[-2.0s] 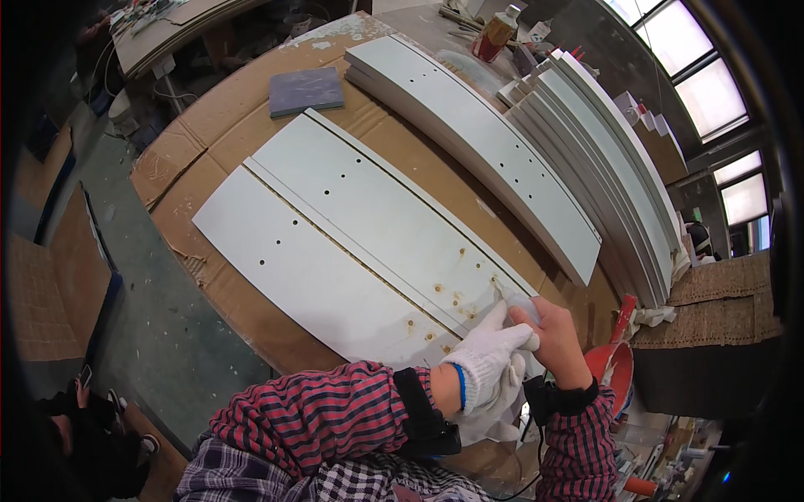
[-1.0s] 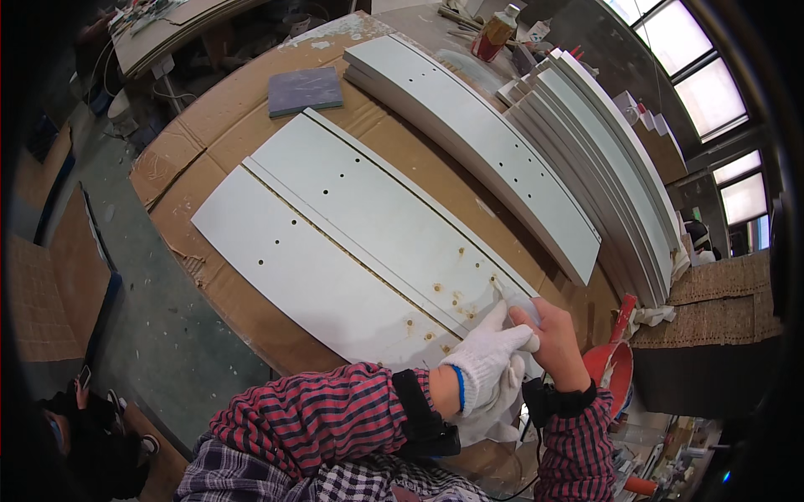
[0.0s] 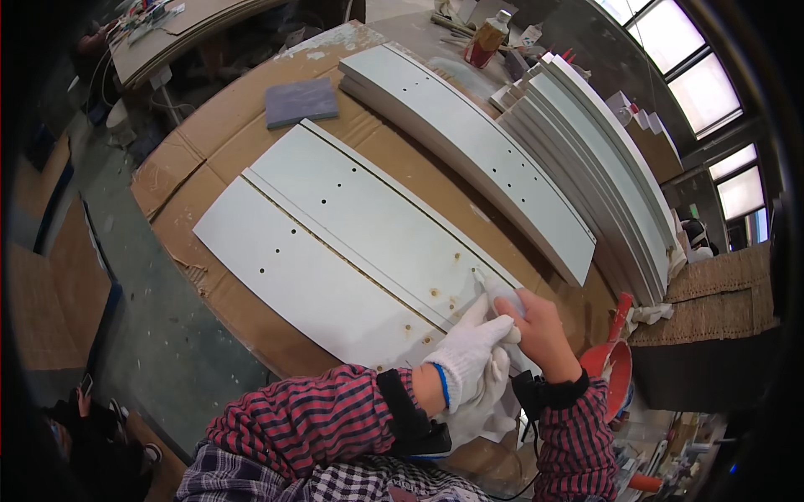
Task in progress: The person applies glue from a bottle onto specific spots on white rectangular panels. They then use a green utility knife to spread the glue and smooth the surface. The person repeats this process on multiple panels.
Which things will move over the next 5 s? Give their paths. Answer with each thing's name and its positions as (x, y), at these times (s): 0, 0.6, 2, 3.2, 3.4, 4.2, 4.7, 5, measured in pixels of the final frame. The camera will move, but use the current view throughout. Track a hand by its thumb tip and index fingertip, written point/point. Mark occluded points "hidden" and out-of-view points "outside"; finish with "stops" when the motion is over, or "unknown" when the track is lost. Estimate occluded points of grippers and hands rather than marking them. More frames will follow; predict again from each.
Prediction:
small translucent glue bottle: (502, 297) (501, 295) (306, 293) (315, 291) stops
white work glove with blue cuff: (485, 405) (485, 403) (306, 384) (311, 376) stops
left hand: (506, 315)/(510, 307) (506, 311)/(509, 309) (305, 303)/(312, 298) (314, 302)/(322, 299) (314, 304)/(320, 305) stops
right hand: (498, 302)/(509, 308) (495, 300)/(506, 306) (592, 368)/(593, 362) (542, 306)/(543, 304) (498, 277)/(498, 275) (484, 271)/(484, 269) stops

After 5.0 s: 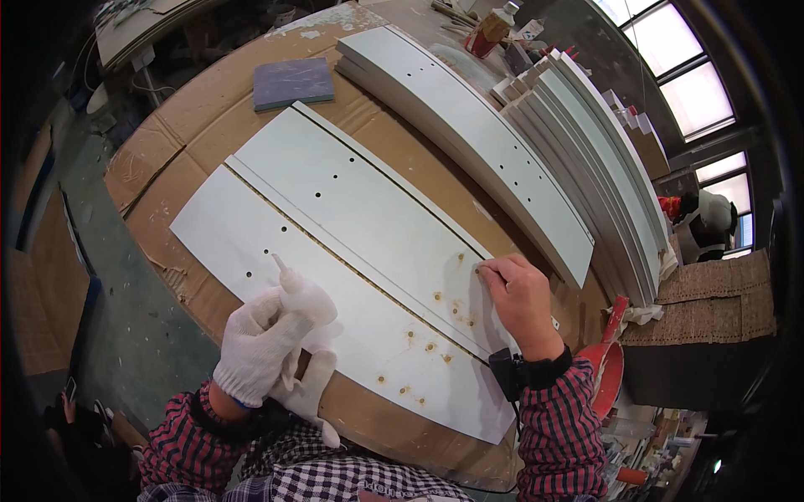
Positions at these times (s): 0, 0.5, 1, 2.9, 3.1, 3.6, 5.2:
small translucent glue bottle: (308, 299) (306, 298) (305, 308) (453, 449) (463, 443) (566, 312) (571, 301)
white work glove with blue cuff: (309, 389) (307, 389) (305, 395) (372, 476) (387, 474) (336, 458) (434, 482)
left hand: (303, 313)/(310, 311) (303, 312)/(310, 313) (300, 316)/(310, 311) (444, 449)/(433, 432) (450, 447)/(441, 425) (358, 416)/(367, 402) (362, 457)/(363, 410)
right hand: (485, 271)/(485, 268) (490, 270)/(490, 268) (601, 340)/(600, 339) (443, 445)/(453, 415) (450, 436)/(459, 412) (549, 309)/(556, 301) (433, 495)/(426, 473)

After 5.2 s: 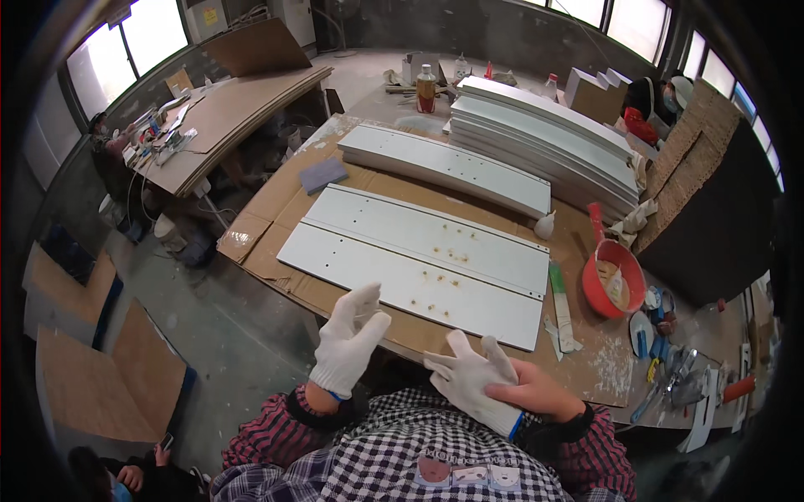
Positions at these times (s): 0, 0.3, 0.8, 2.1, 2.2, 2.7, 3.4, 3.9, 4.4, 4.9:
green scraper knife: (560, 305) (560, 305) (560, 305) (560, 305) (560, 305) (560, 305) (558, 299) (539, 355) (500, 385) (499, 346)
white work glove with blue cuff: (477, 382) (446, 374) (444, 367) (493, 364) (494, 368) hidden hidden hidden hidden hidden
left hand: (390, 316)/(391, 298) (454, 405)/(447, 380) (458, 386)/(452, 378) (492, 436)/(489, 425) (493, 436)/(492, 425) (490, 446)/(492, 440) (342, 298)/(343, 281) (476, 331)/(469, 304) (349, 371)/(355, 351) (349, 273)/(337, 246)
right hand: (477, 390)/(471, 378) (460, 369)/(444, 374) (457, 397)/(455, 393) (468, 358)/(470, 329) (472, 355)/(464, 328) (491, 345)/(432, 353) (562, 314)/(572, 299) (540, 386)/(539, 371) (508, 412)/(504, 383) (515, 376)/(506, 338)

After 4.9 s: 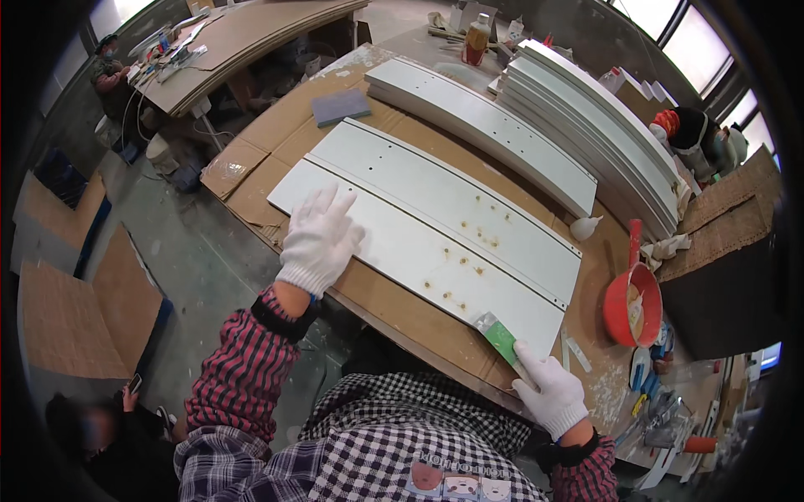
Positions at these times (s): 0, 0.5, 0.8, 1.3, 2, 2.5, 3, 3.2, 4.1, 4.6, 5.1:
green scraper knife: (509, 349) (491, 346) (490, 347) (504, 348) (468, 324) (470, 315) (456, 323) (439, 309) (468, 334) (460, 323) (458, 330)
left hand: (356, 231)/(346, 195) (376, 234)/(353, 187) (379, 236)/(357, 191) (387, 235)/(377, 188) (387, 254)/(381, 200) stops
right hand: (519, 388)/(520, 345) (524, 375)/(501, 341) (522, 378)/(498, 339) (529, 377)/(511, 338) (501, 355)/(477, 318) (486, 343)/(479, 302) (463, 350)/(465, 308) (456, 346)/(459, 302) (474, 365)/(479, 319) (467, 357)/(474, 311) (472, 363)/(480, 319)

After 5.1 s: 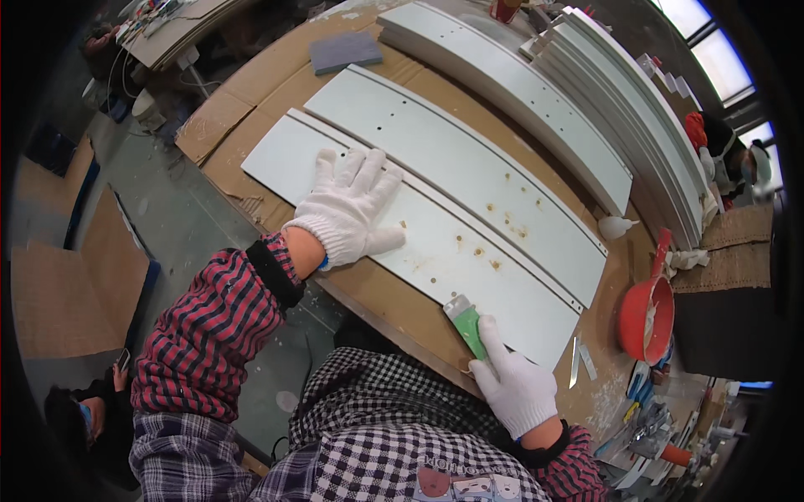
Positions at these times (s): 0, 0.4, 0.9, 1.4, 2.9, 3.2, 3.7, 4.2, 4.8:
green scraper knife: (471, 331) (517, 349) (517, 341) (506, 338) (497, 312) (496, 325) (497, 322) (497, 323) (498, 298)
white grooved panel: (410, 235) (412, 264) (410, 264) (406, 261) stops
left hand: (396, 234)/(389, 169) (399, 258)/(391, 189) (407, 260)/(403, 195) (404, 254)/(398, 188) (412, 256)/(402, 191) stops
right hand: (481, 367)/(495, 318) (516, 382)/(533, 335) (512, 364)/(528, 319) (503, 355)/(521, 308) (497, 346)/(513, 298) (496, 349)/(512, 303) (495, 347)/(515, 301) (494, 343)/(516, 299) (494, 335)/(518, 294)

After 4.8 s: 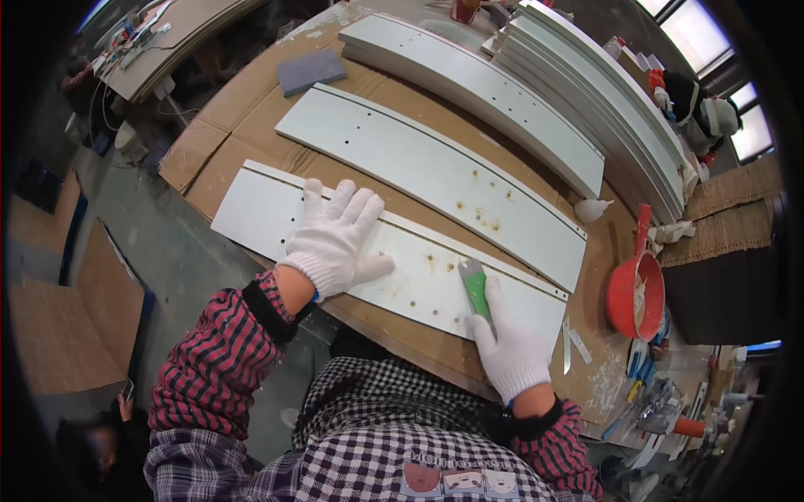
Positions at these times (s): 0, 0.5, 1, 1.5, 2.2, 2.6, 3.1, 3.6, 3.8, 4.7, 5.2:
green scraper knife: (477, 295) (483, 303) (501, 338) (483, 326) (484, 327) (468, 305) (464, 298) (468, 307) (466, 312) (468, 290) (465, 288)
right hand: (477, 332)/(497, 289) (481, 332)/(500, 289) (500, 370)/(515, 315) (506, 357)/(493, 309) (488, 347)/(491, 300) (476, 339)/(483, 294) (468, 329)/(478, 282) (467, 334)/(482, 286) (466, 338)/(482, 291) (469, 320)/(482, 271) (465, 317)/(482, 272)

